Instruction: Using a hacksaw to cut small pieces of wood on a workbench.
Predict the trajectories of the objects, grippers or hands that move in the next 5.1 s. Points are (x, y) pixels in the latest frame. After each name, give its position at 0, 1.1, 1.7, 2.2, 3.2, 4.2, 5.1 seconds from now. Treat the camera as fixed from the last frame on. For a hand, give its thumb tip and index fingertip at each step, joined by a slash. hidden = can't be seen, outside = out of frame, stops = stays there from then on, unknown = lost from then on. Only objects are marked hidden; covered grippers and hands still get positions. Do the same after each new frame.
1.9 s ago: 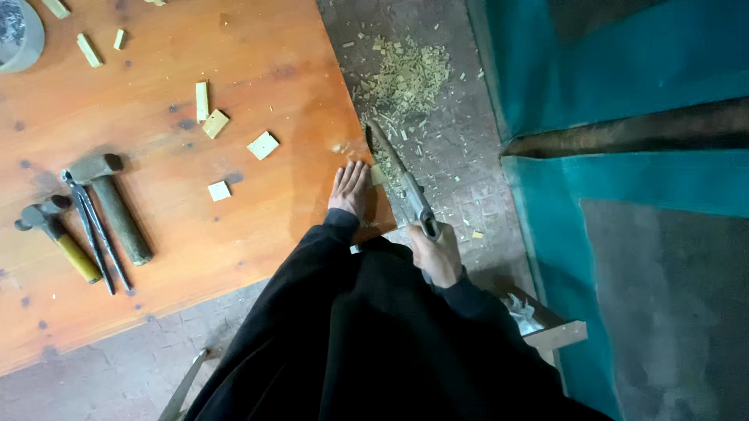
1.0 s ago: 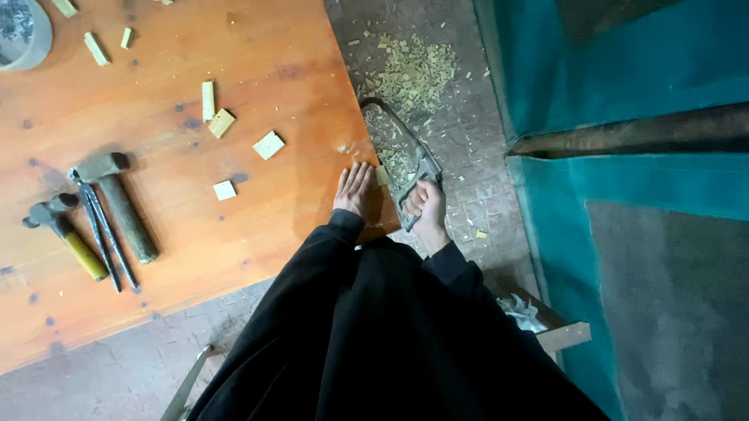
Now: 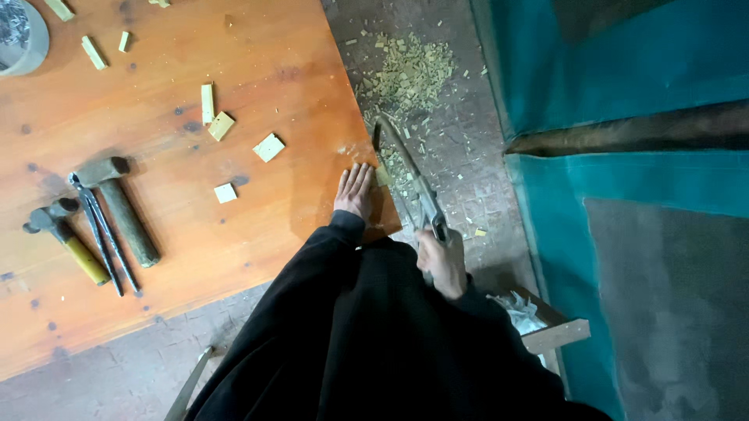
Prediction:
grey-handled hacksaw: (414, 185) (394, 156) (408, 172) (396, 155) (390, 143) (408, 158) (409, 187)
right hand: (415, 228)/(421, 248) (399, 205)/(405, 217) (412, 208)/(420, 227) (402, 209)/(407, 223) (394, 191)/(398, 206) (417, 176)/(425, 192) (410, 240)/(419, 258)

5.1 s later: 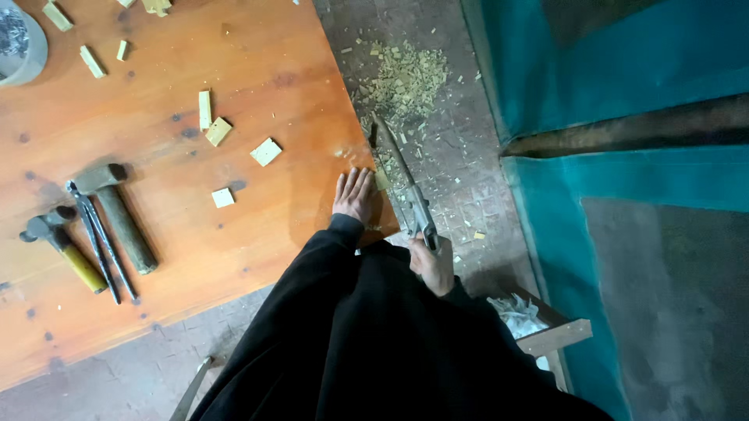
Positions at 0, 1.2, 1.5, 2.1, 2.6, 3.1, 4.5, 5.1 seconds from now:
grey-handled hacksaw: (407, 186) (409, 164) (410, 164) (403, 151) (410, 188) (397, 151) (401, 184) (399, 169)
right hand: (409, 238)/(418, 255) (426, 177)/(433, 193) (431, 181)/(437, 198) (410, 179)/(420, 196) (412, 228)/(421, 245) (400, 187)/(403, 201) (404, 230)/(409, 242) (398, 206)/(402, 219)

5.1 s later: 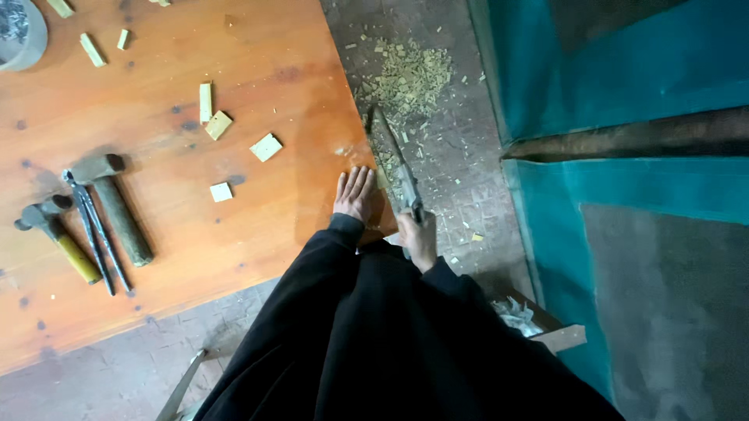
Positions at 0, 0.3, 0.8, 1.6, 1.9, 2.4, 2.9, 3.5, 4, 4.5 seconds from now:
grey-handled hacksaw: (399, 171) (397, 162) (395, 157) (387, 143) (386, 148) (402, 163) (390, 141) (389, 182) (392, 179) (394, 177)
right hand: (397, 209)/(400, 222) (397, 198)/(399, 212) (394, 185)/(401, 200) (384, 161)/(390, 172) (386, 171)/(391, 183) (414, 162)/(426, 173) (388, 159)/(398, 173) (391, 214)/(398, 233) (397, 221)/(407, 235) (399, 212)/(411, 232)

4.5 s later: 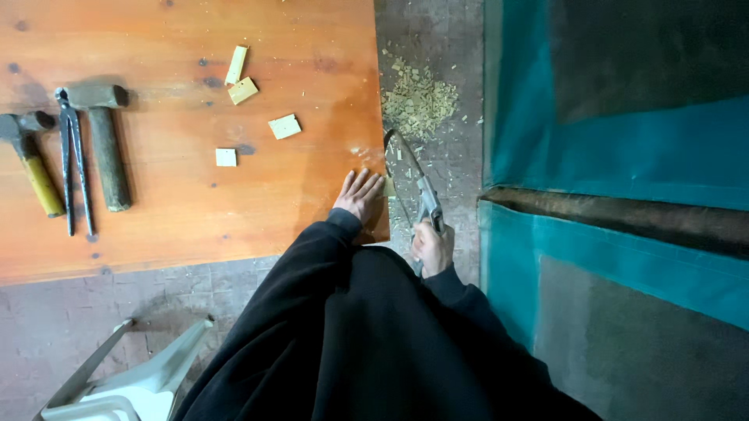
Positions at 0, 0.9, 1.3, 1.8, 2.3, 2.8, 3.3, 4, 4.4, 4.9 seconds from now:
grey-handled hacksaw: (418, 189) (418, 176) (413, 170) (412, 167) (419, 168) (422, 189) (401, 167) (417, 170) (422, 160) (422, 190)
right hand: (414, 223)/(421, 243) (414, 200)/(420, 218) (408, 198)/(418, 214) (407, 187)/(416, 202) (415, 190)/(425, 208) (420, 228)/(432, 248) (397, 200)/(399, 215) (421, 180)/(429, 194) (424, 177)/(434, 194) (416, 228)/(429, 248)

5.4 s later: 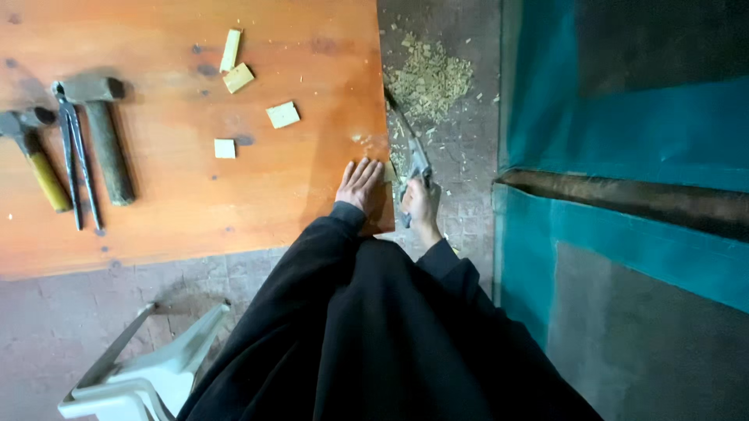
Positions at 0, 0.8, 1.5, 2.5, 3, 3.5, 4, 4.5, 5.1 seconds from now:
grey-handled hacksaw: (411, 149) (414, 175) (412, 165) (419, 178) (418, 158) (406, 150) (416, 163) (415, 138) (426, 187)
left hand: (378, 187)/(382, 164) (382, 183)/(383, 167) (382, 186)/(384, 168) (375, 188)/(381, 168) (384, 189)/(385, 165) (370, 216)/(383, 167) (373, 206)/(383, 168) (370, 194)/(383, 167) (372, 188)/(380, 169)
right hand: (408, 180)/(409, 198) (407, 213)/(413, 229) (404, 198)/(410, 220) (413, 212)/(421, 231) (418, 181)/(414, 183) (397, 179)/(397, 196) (418, 177)/(427, 192) (413, 165)/(416, 185) (423, 221)/(435, 243)

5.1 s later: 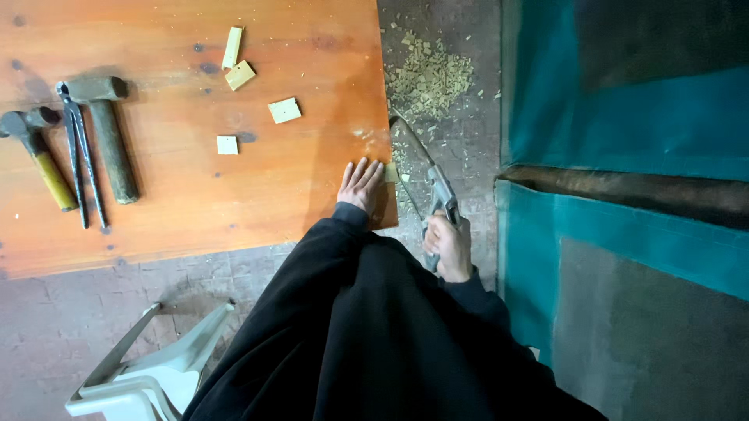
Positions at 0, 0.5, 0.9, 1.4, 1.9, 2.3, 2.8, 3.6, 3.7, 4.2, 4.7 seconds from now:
grey-handled hacksaw: (429, 180) (407, 144) (418, 149) (424, 164) (425, 164) (425, 154) (423, 179) (421, 176) (419, 175) (430, 160) (428, 191)
right hand: (427, 215)/(439, 236) (403, 180)/(406, 197) (410, 179)/(414, 196) (435, 173)/(443, 188) (436, 176)/(444, 192) (419, 179)/(426, 198) (417, 221)/(423, 238) (418, 208)/(425, 233) (415, 209)/(416, 229) (427, 201)/(433, 216) (431, 226)/(437, 239)

